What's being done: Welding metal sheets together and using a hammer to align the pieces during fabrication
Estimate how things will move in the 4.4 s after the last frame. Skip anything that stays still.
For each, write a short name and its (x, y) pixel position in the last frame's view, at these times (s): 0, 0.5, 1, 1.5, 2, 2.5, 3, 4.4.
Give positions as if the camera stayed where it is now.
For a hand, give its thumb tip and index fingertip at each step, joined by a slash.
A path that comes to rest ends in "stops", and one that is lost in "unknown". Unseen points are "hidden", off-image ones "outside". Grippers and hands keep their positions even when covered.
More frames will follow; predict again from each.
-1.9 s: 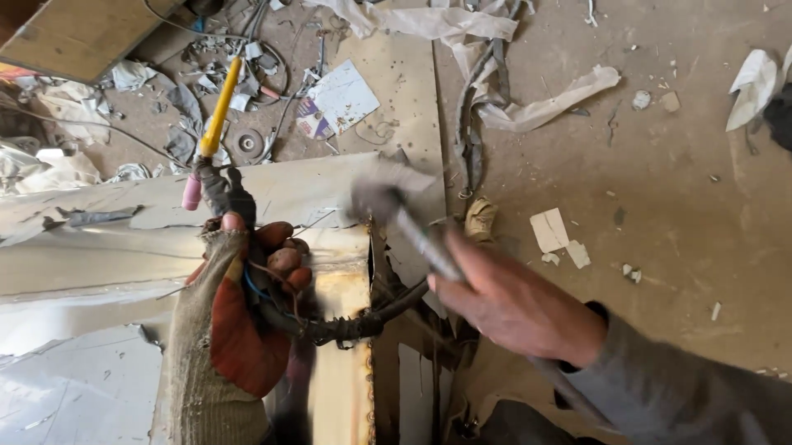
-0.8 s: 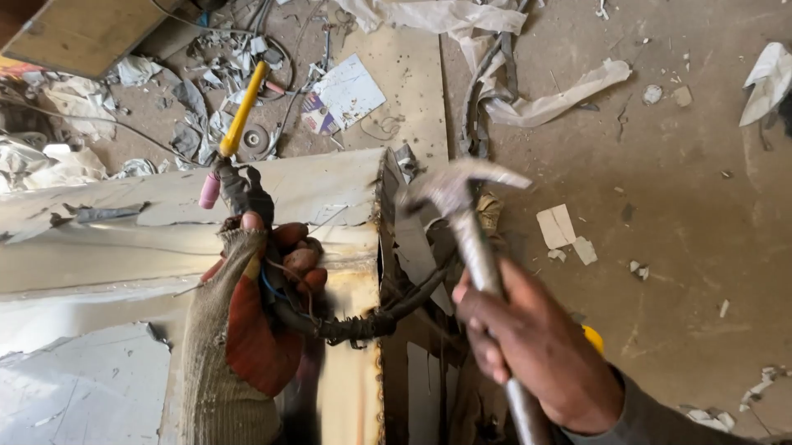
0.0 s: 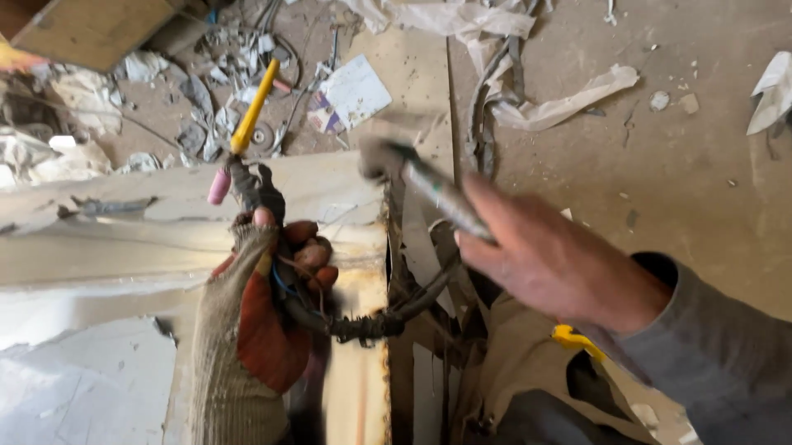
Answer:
steel claw hammer: (464, 216) (467, 238) (481, 294) (493, 289) (508, 297) (509, 298) (501, 316) (556, 238)
TIG welding torch with yellow cap and pink nozzle: (256, 192) (262, 182) (266, 185) (268, 185) (274, 186) (268, 191) (287, 194) (302, 186)
thin metal filler rod: (316, 227) (316, 227) (324, 228) (324, 226) (329, 226) (327, 229) (335, 238) (347, 241)
left hand: (260, 208)/(271, 223) (263, 203)/(273, 220) (273, 206)/(276, 221) (278, 207)/(287, 226) (286, 207)/(291, 226) (288, 208)/(297, 226) (304, 216)/(299, 232) (306, 213)/(309, 227)
right hand: (462, 239)/(464, 212) (464, 258)/(445, 204) (478, 315)/(482, 313) (470, 327)/(468, 327) (504, 310)/(496, 308) (582, 273)/(578, 271) (587, 289)/(585, 282) (527, 289)/(506, 244)

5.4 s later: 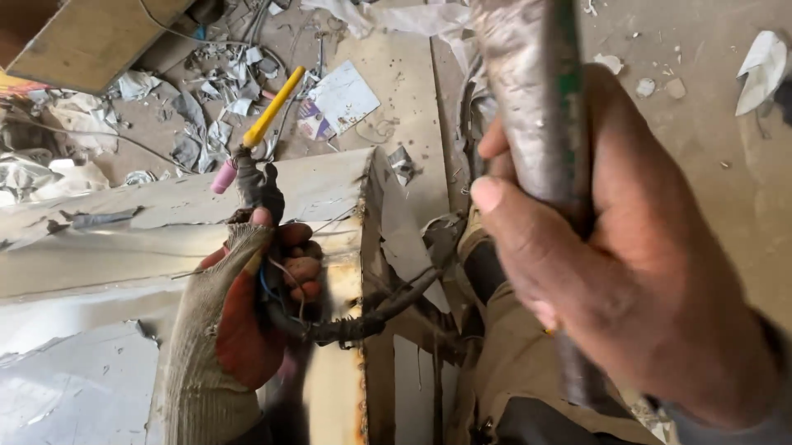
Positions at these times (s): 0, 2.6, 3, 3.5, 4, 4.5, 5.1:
TIG welding torch with yellow cap and pink nozzle: (259, 188) outside (518, 259) (493, 251) (487, 255) stops
thin metal filler rod: (309, 235) hidden outside (400, 333) (395, 316) stops
left hand: (268, 211)/(271, 222) outside (431, 425)/(412, 347) (414, 351)/(413, 299) (411, 346)/(408, 294) stops
right hand: (479, 218)/(482, 190) outside (535, 311)/(501, 228) (496, 286)/(493, 203) (486, 296)/(486, 208) (484, 298)/(488, 216) (489, 297)/(490, 209)

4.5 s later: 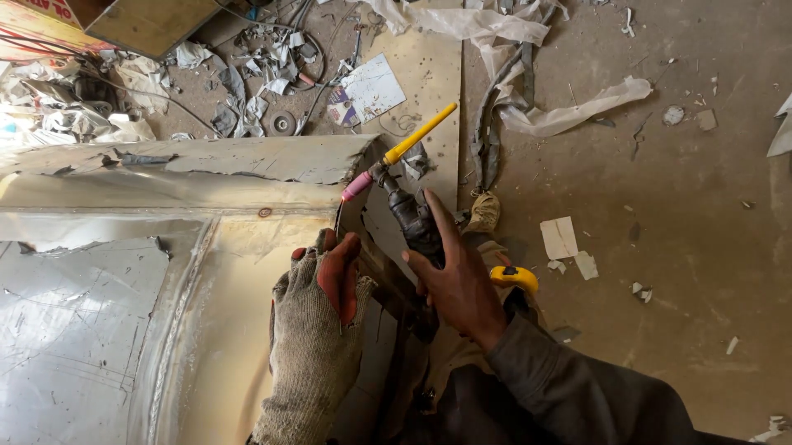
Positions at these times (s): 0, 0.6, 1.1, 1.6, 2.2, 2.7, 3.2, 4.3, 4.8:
steel claw hammer: hidden hidden hidden hidden hidden hidden hidden (367, 185) (345, 151)
TIG welding torch with yellow cap and pink nozzle: (415, 220) (415, 219) (411, 223) (412, 220) (245, 238) (148, 167) (151, 126) (205, 138) (208, 141)
thin metal filler rod: (338, 253) (339, 253) (337, 254) (333, 290) (389, 256) hidden hidden (255, 173) (250, 177)
left hand: (347, 281)/(352, 241) (348, 284)/(350, 240) (351, 277)/(356, 245) (342, 300)/(346, 247) (273, 338)/(307, 299) (155, 192)/(195, 195) (119, 136)/(190, 153) (192, 154)/(248, 168) (182, 152)/(236, 164)

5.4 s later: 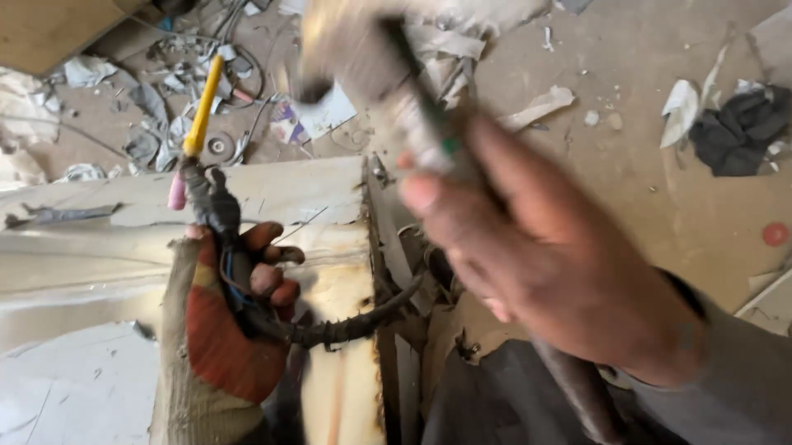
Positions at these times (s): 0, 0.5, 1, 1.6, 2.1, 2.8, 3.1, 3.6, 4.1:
steel claw hammer: (452, 167) (481, 202) (504, 275) (546, 253) (520, 282) (535, 224) (493, 235) (470, 254) (447, 233)
TIG welding torch with yellow cap and pink nozzle: (217, 204) (211, 204) (215, 191) (214, 199) (233, 197) (245, 200) (241, 202) (249, 208) (230, 217)
thin metal filler rod: (278, 240) (276, 238) (277, 234) (281, 234) (295, 238) (303, 241) (296, 243) (304, 245) (288, 252)
left hand: (194, 224)/(260, 227) (199, 227)/(267, 229) (200, 222)/(267, 227) (202, 220)/(269, 227) (209, 219)/(279, 230) (223, 221)/(290, 232) (216, 225)/(285, 235) (216, 223)/(286, 234) (208, 224)/(265, 228)
right hand: (428, 203)/(408, 193) (475, 201)/(457, 216) (487, 266)/(480, 264) (528, 242)/(517, 237) (494, 277)/(491, 283) (505, 250)/(496, 241) (469, 245)/(459, 224) (443, 273)/(447, 267) (432, 247)/(429, 222)

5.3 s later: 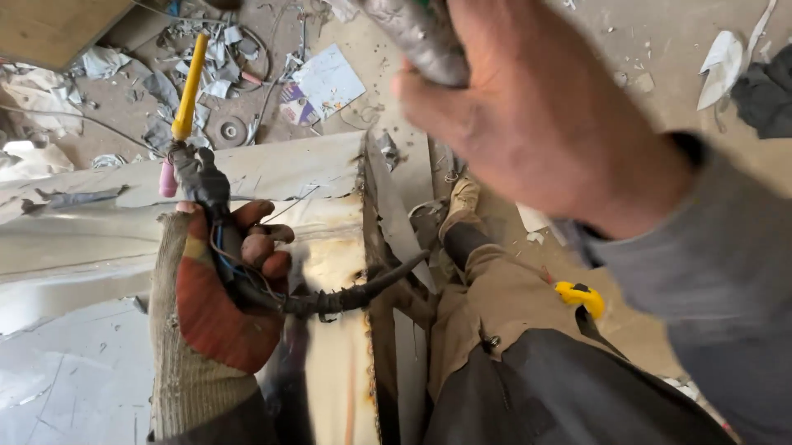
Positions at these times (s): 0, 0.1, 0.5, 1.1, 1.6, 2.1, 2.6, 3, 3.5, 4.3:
steel claw hammer: (439, 56) (386, 125) (464, 72) (524, 198) (540, 243) (537, 250) (527, 269) (518, 282) stops
TIG welding torch with yellow cap and pink nozzle: (204, 183) (202, 186) (207, 178) (271, 201) (476, 227) (494, 240) (476, 254) (472, 265) (477, 264) (480, 268)
thin metal filler rod: (266, 222) (265, 225) (271, 217) hidden hidden (412, 337) (440, 342) (427, 343) (401, 340) (398, 347)
left hand: (189, 209)/(253, 211) (192, 207)/(256, 213) (195, 202)/(262, 214) (274, 235)/(341, 226) (515, 294)/(452, 259) (427, 322)/(399, 268) (476, 378)/(441, 325) (461, 355)/(428, 344) (429, 376)/(406, 313) (409, 356)/(414, 330)
right hand: (386, 96)/(385, 67) (385, 182)/(372, 147) (415, 118)/(408, 29) (469, 218)/(473, 196) (506, 264)/(492, 190) (513, 256)/(491, 202) (503, 279)/(485, 225) (498, 294)/(479, 239) (499, 289)/(488, 234) (492, 299)/(481, 257)

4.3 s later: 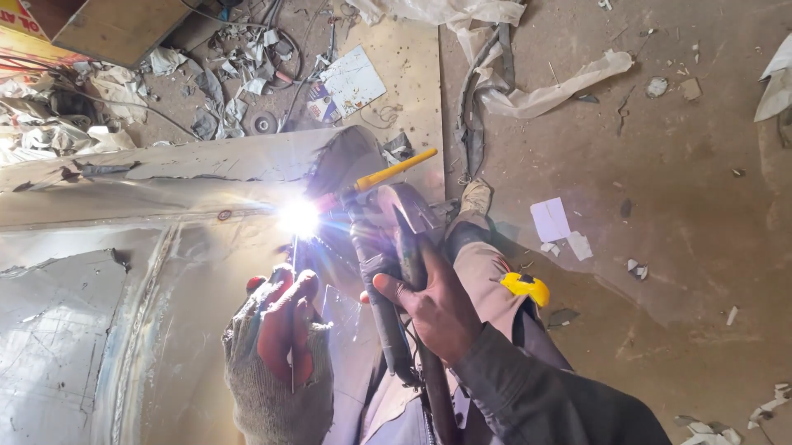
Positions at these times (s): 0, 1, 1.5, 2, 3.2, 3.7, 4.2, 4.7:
steel claw hammer: (413, 266) (427, 252) (418, 187) (282, 150) (228, 82) (231, 87) (274, 135) (272, 161)
TIG welding torch with yellow cap and pink nozzle: (372, 247) (377, 234) (136, 210) (41, 249) (50, 246) (50, 238) (53, 241) (36, 246)
thin metal filler rod: (293, 309) (304, 303) (220, 276) (131, 249) (132, 251) (132, 247) (134, 249) (103, 268)
left hand: (299, 318)/(315, 298) (306, 332)/(282, 284) (97, 277)/(190, 240) (56, 287)/(108, 259) (78, 311)/(102, 299) (81, 307)/(116, 304) (84, 305)/(110, 297) (58, 306)/(122, 265)
right hand: (375, 275)/(380, 238) (388, 259)/(397, 197) (384, 214)/(386, 124) (276, 160)/(262, 96) (193, 125)/(202, 90) (200, 137)/(203, 91) (250, 171)/(256, 136) (254, 155)/(258, 128)

